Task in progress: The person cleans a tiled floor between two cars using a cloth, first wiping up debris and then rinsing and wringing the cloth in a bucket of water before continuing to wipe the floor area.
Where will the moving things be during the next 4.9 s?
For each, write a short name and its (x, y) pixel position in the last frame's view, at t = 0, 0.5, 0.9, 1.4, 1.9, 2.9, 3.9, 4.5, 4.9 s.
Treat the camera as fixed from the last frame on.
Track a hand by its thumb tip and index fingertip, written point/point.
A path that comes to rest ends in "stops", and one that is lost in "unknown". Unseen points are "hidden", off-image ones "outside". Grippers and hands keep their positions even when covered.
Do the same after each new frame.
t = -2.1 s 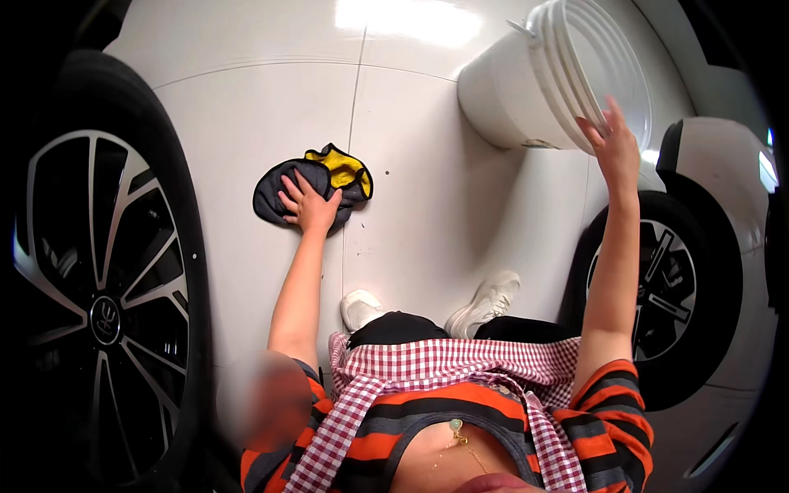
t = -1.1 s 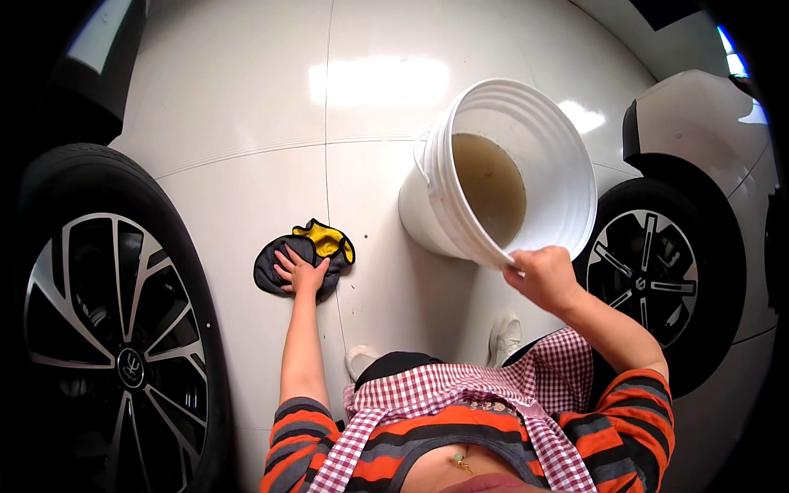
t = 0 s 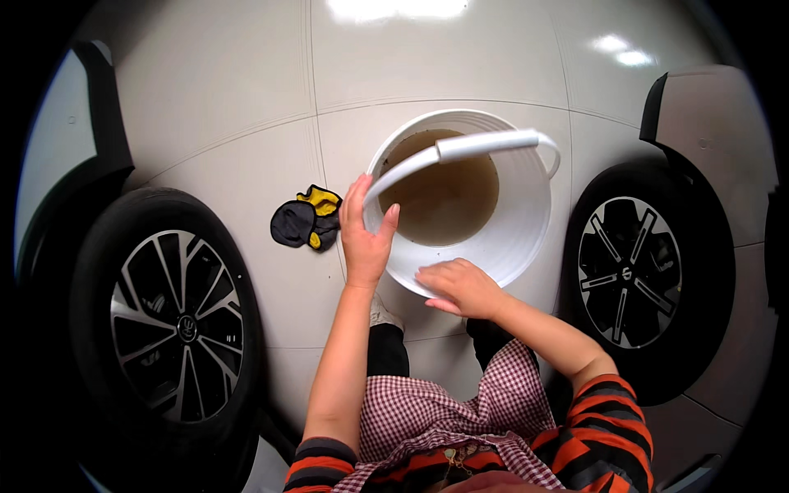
white plastic bucket: (459, 203) (463, 185) (461, 239) (488, 379) (479, 432) (487, 456) hidden hidden hidden
left hand: (396, 210)/(371, 180) (347, 418)/(340, 407) (306, 465)/(301, 458) (300, 462)/(298, 451) (325, 489)/(320, 481) outside (347, 477)/(338, 463) (443, 370)/(439, 359) (431, 360)/(424, 346)
right hand: (431, 304)/(423, 276) (513, 238)/(505, 257) (506, 293)/(508, 307) (509, 414)/(508, 419) (487, 454)/(485, 454) (506, 464)/(504, 460) (469, 432)/(458, 413) (311, 245)/(294, 220) (306, 200)/(291, 196)

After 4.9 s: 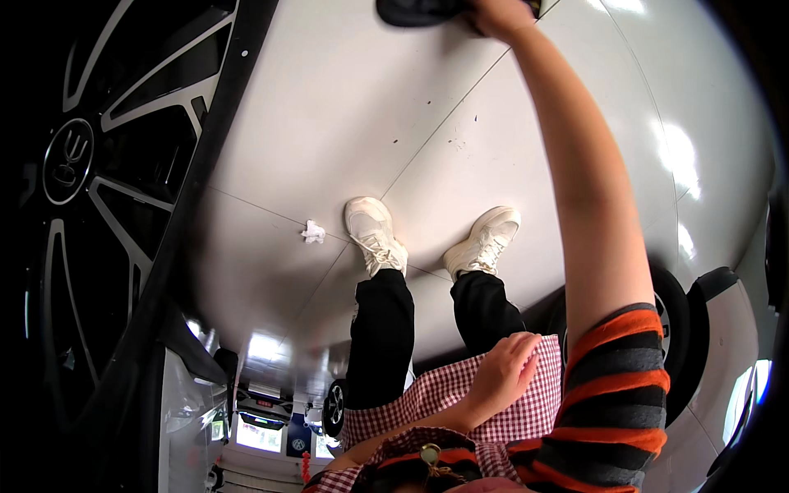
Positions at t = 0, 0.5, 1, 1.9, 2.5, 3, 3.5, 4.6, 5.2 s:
dark gray and yellow cloth: (441, 10) (435, 99) (531, 96) (521, 261) (438, 154) (572, 260) (572, 223) (514, 276) (308, 235)
crumpled white tissue: (313, 232) (313, 232) (313, 232) (313, 232) (313, 232) (313, 232) (313, 232) (313, 232) (296, 256)
left hand: (534, 359)/(534, 338) (537, 382)/(538, 371) (501, 369)/(504, 353) (451, 385)/(457, 372) (446, 377)/(444, 372) (442, 391)/(450, 373) (437, 391)/(445, 373) (416, 384)/(420, 372) (410, 402)/(413, 395)
right hand: (471, 13)/outside (439, 127)/(424, 104) (531, 126)/(537, 103) (532, 249)/(536, 257) (434, 166)/(424, 151) (565, 258)/(575, 259) (555, 219)/(568, 218) (513, 268)/(525, 266) (310, 253)/(303, 246)

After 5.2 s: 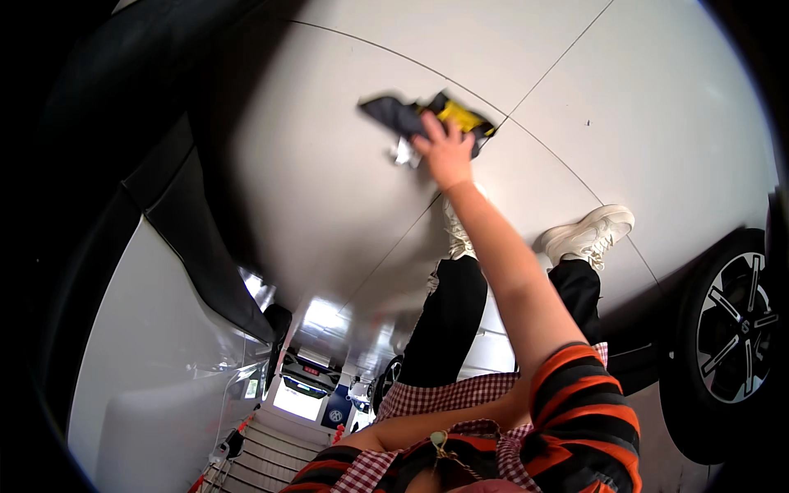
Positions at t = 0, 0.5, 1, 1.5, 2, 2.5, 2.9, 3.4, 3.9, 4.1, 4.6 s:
dark gray and yellow cloth: (428, 121) (575, 94) (439, 150) (627, 230) (532, 307) (619, 232) (607, 212) (662, 190) (612, 169) (642, 207) (535, 226)
crumpled white tissue: (404, 153) (391, 218) stops
left hand: (555, 388)/(562, 377) (565, 378)/(573, 357) (535, 361)/(534, 341) (513, 362)/(522, 345) (512, 367)/(522, 351) (511, 380)/(520, 365) (517, 367)/(523, 351) (525, 382)/(536, 361) (525, 363)/(532, 346) (521, 378)/(529, 366) (469, 353)/(467, 340)
right hand: (427, 149)/(416, 140) (598, 139)/(590, 110) (440, 168)/(428, 158) (607, 242)/(624, 234) (537, 314)/(534, 312) (593, 229)/(609, 224) (599, 239)/(612, 229) (655, 182)/(666, 172) (610, 204)/(621, 185) (629, 208)/(642, 198) (531, 243)/(538, 227)

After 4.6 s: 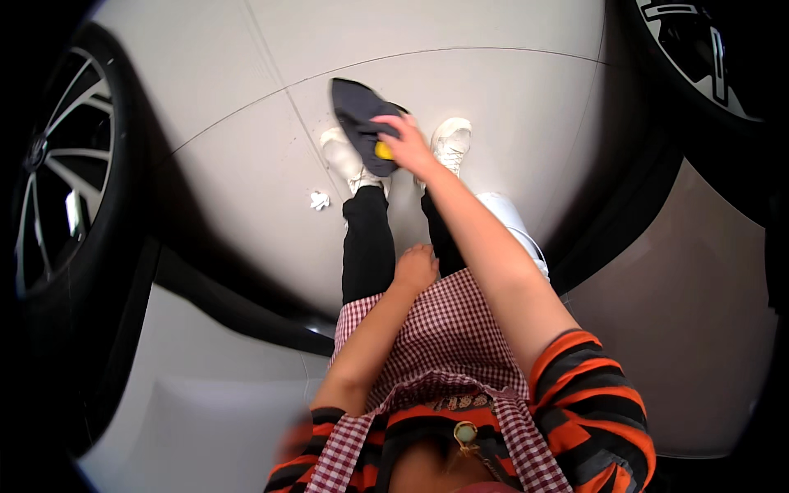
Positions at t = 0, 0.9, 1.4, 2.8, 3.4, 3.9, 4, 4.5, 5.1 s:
dark gray and yellow cloth: (370, 123) (524, 196) (442, 246) (335, 53) (354, 116) (316, 190) (323, 208) (429, 164) (473, 146)
crumpled white tissue: (319, 200) (319, 200) (319, 200) (319, 200) (319, 200) (313, 231) (314, 263) stops
left hand: (436, 262)/(431, 251) (434, 358)/(432, 353) (394, 371)/(390, 372) (342, 308)/(331, 297) (350, 323)/(343, 311) stops
right hand: (380, 136)/(375, 121) (541, 205)/(544, 182) (457, 255)/(464, 231) (335, 75)/(328, 56) (376, 122)/(361, 105) (341, 205)/(328, 200) (342, 212)/(330, 205) (418, 174)/(419, 162) (461, 141)/(487, 135)

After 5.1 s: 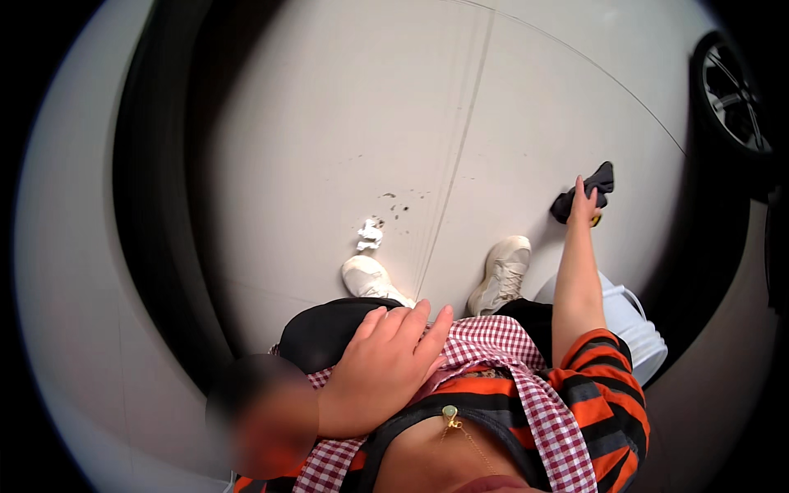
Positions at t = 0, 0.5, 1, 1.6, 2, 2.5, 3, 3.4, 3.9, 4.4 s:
dark gray and yellow cloth: (584, 194) (394, 177) (507, 22) (315, 187) (445, 65) (462, 68) (413, 146) (418, 123) (263, 60) (249, 285)
left hand: (438, 357)/(444, 312) (437, 366)/(436, 315) (434, 381)/(420, 342) (437, 370)/(427, 335) (430, 362)/(425, 320) (421, 370)/(418, 319) (381, 291)/(390, 243) (466, 165)/(450, 119) (293, 36)/(259, 14) (220, 254)/(225, 261)
right hand: (579, 180)/(596, 187) (416, 186)/(404, 170) (476, 23)/(505, 12) (326, 187)/(313, 179) (442, 95)/(435, 78) (490, 81)/(476, 66) (428, 155)/(416, 140) (512, 130)/(520, 111) (500, 140)/(503, 114) (506, 151)/(509, 125)

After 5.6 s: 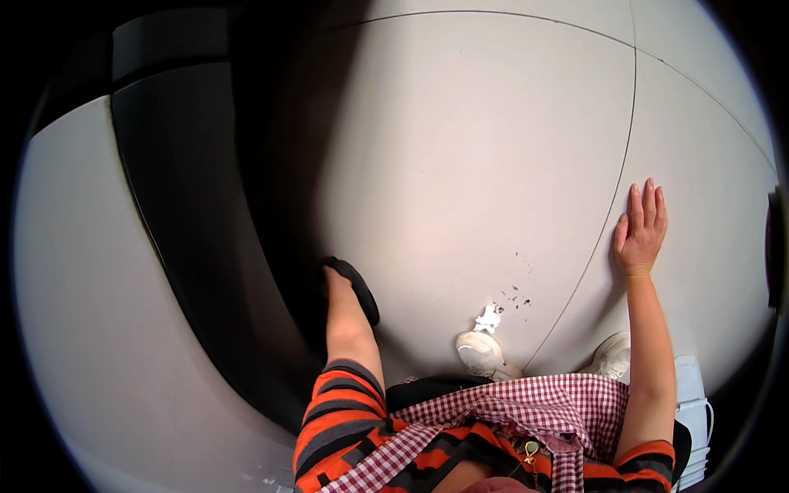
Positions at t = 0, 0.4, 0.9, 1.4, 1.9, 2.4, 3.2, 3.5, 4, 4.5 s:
dark gray and yellow cloth: (351, 288) (384, 24) (411, 129) (427, 217) (556, 172) (699, 194) (607, 247) (678, 261) (690, 237) (696, 276)
left hand: (322, 251)/(333, 257) (407, 19)/outside (450, 136)/(412, 111) (455, 205)/(423, 195) (515, 233)/(518, 210) (526, 396)/(534, 361) (534, 427)/(559, 402) (524, 413)/(543, 383) (526, 394)/(543, 363) (578, 228)/(562, 170)
right hand: (631, 215)/(636, 184) (629, 216)/(634, 184) (620, 217)/(625, 187) (584, 208)/(591, 186) (545, 199)/(541, 169) (692, 197)/(702, 181) (606, 259)/(600, 241) (677, 275)/(686, 255) (681, 234)/(686, 220) (688, 285)/(702, 273)

